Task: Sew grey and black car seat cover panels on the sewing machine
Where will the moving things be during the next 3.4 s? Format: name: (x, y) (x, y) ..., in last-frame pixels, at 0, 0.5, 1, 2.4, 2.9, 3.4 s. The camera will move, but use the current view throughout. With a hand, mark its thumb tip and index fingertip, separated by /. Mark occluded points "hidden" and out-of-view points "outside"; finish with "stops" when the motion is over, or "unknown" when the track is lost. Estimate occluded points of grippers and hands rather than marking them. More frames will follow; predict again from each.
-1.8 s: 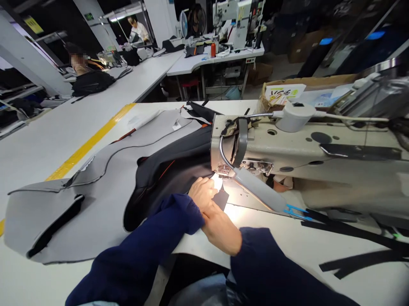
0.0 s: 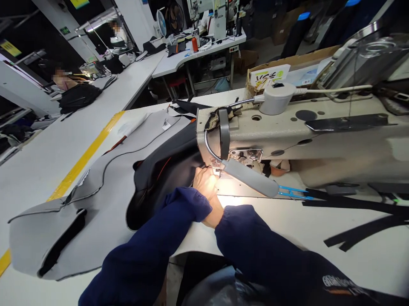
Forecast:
grey and black car seat cover: (128, 187) (123, 186) (135, 186) (55, 249) (21, 272) (21, 267)
left hand: (215, 180)/(215, 181) (214, 180)/(215, 182) (192, 194)/(197, 178) unknown

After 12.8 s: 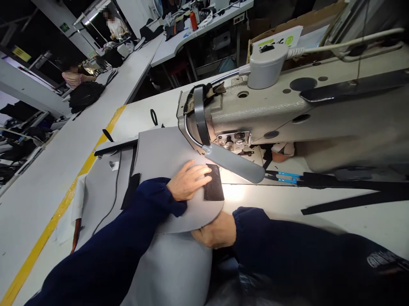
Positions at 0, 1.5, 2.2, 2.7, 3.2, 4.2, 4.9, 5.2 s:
grey and black car seat cover: (160, 200) (162, 203) (162, 208) (161, 206) (160, 202) (158, 197) (141, 230) (112, 258)
right hand: (198, 227)/(194, 224) (221, 216)/(192, 200) (213, 207)/(208, 202) (216, 202)/(209, 196) (214, 189)/(208, 184) (221, 184)/(208, 184) (240, 281)/(232, 246) unknown

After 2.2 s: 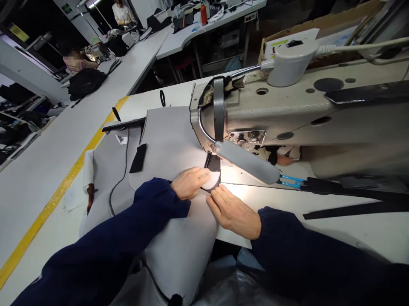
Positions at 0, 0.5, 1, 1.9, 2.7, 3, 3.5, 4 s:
grey and black car seat cover: (163, 204) (162, 202) (161, 197) (159, 193) (142, 224) (113, 252) (155, 189) (151, 186)
left hand: (196, 184)/(210, 179) (197, 176)/(213, 172) unknown
right hand: (215, 206)/(210, 200) (219, 201)/(211, 194) (217, 188)/(211, 182) (225, 184)/(211, 183) (239, 282)/(233, 247) unknown

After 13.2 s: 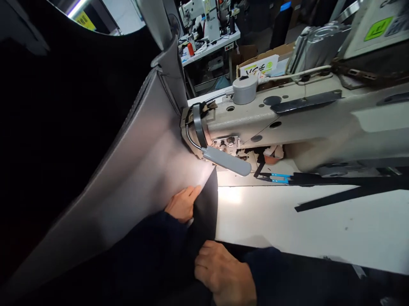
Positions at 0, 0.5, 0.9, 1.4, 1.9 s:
grey and black car seat cover: (115, 162) (111, 182) (112, 183) (116, 176) (124, 179)
left hand: (188, 201)/(200, 188) (203, 212)/(209, 196) (207, 213)/(213, 199) (207, 198)/(213, 191) (208, 183)/(211, 183)
right hand: (198, 285)/(200, 282) (197, 280)/(201, 279) (200, 275)/(201, 279) (201, 249)/(200, 249) (199, 223)/(196, 225)

